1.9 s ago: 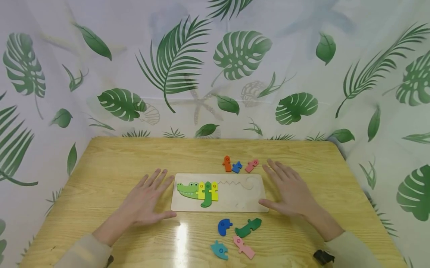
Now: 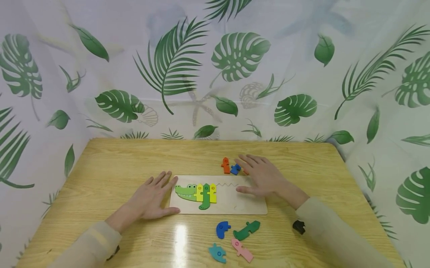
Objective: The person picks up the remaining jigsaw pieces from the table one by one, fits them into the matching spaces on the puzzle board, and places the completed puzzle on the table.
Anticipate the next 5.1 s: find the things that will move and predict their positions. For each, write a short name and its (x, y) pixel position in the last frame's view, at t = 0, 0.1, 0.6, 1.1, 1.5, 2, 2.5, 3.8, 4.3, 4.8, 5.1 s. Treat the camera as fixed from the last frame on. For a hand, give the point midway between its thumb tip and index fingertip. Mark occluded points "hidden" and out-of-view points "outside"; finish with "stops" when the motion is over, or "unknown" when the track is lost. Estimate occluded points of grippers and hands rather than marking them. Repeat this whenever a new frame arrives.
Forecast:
orange puzzle piece: (226, 165) (226, 165) (226, 165) (226, 165) (226, 165) (226, 166) (226, 165) (228, 166) (230, 166) (231, 169) (231, 172)

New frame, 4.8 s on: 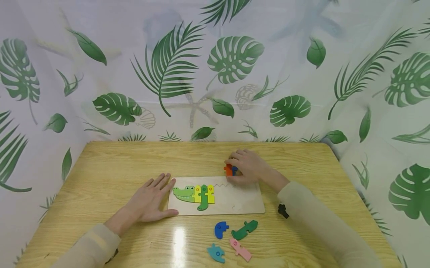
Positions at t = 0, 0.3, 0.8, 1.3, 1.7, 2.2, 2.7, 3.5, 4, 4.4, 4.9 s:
orange puzzle piece: (228, 170) (229, 173) (227, 178) (225, 184) (223, 189) (221, 191) (219, 193) stops
right hand: (232, 167) (232, 170) (230, 175) (229, 180) (227, 184) (224, 187) (223, 189) stops

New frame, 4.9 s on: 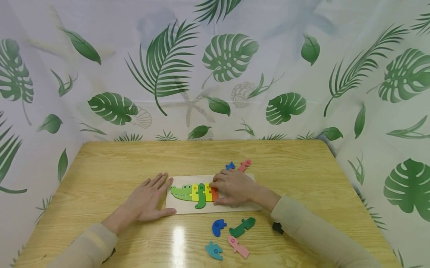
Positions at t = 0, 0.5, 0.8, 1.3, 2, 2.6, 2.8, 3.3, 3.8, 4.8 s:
right hand: (218, 189) (218, 189) (218, 189) (220, 188) (224, 190) (227, 197) (228, 201) (232, 209) (237, 221) (238, 236)

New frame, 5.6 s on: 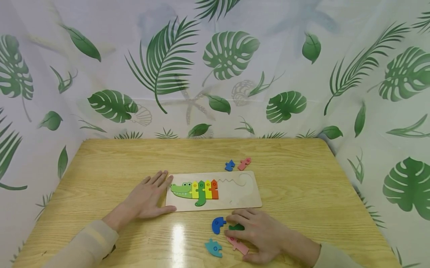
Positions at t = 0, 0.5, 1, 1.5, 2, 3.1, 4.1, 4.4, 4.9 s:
light pink puzzle piece: (238, 246) (237, 247) (235, 248) (234, 248) (233, 247) (232, 245) (227, 223) (228, 218) (227, 211)
right hand: (237, 236) (235, 237) (235, 239) (234, 238) (235, 237) (234, 233) (231, 216) (232, 211) (231, 204)

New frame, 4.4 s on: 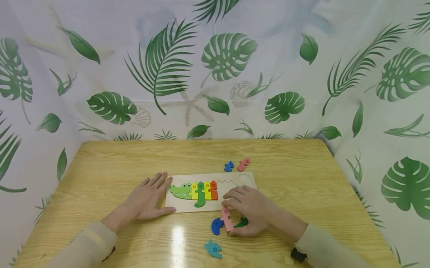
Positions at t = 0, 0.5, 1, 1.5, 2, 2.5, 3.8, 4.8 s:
light pink puzzle piece: (227, 219) (226, 211) (226, 204) (225, 199) (224, 196) (223, 193) (221, 190) (221, 190)
right hand: (231, 212) (231, 205) (231, 198) (230, 194) (229, 191) (228, 188) (226, 184) (225, 185)

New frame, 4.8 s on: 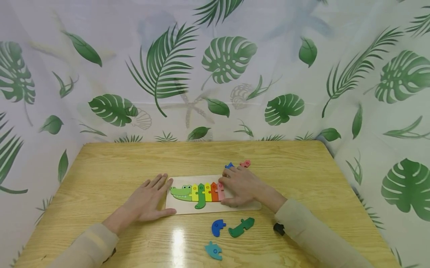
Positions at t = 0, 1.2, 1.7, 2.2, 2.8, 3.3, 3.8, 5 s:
right hand: (226, 187) (226, 187) (227, 184) (232, 175) (238, 168) (243, 163) stops

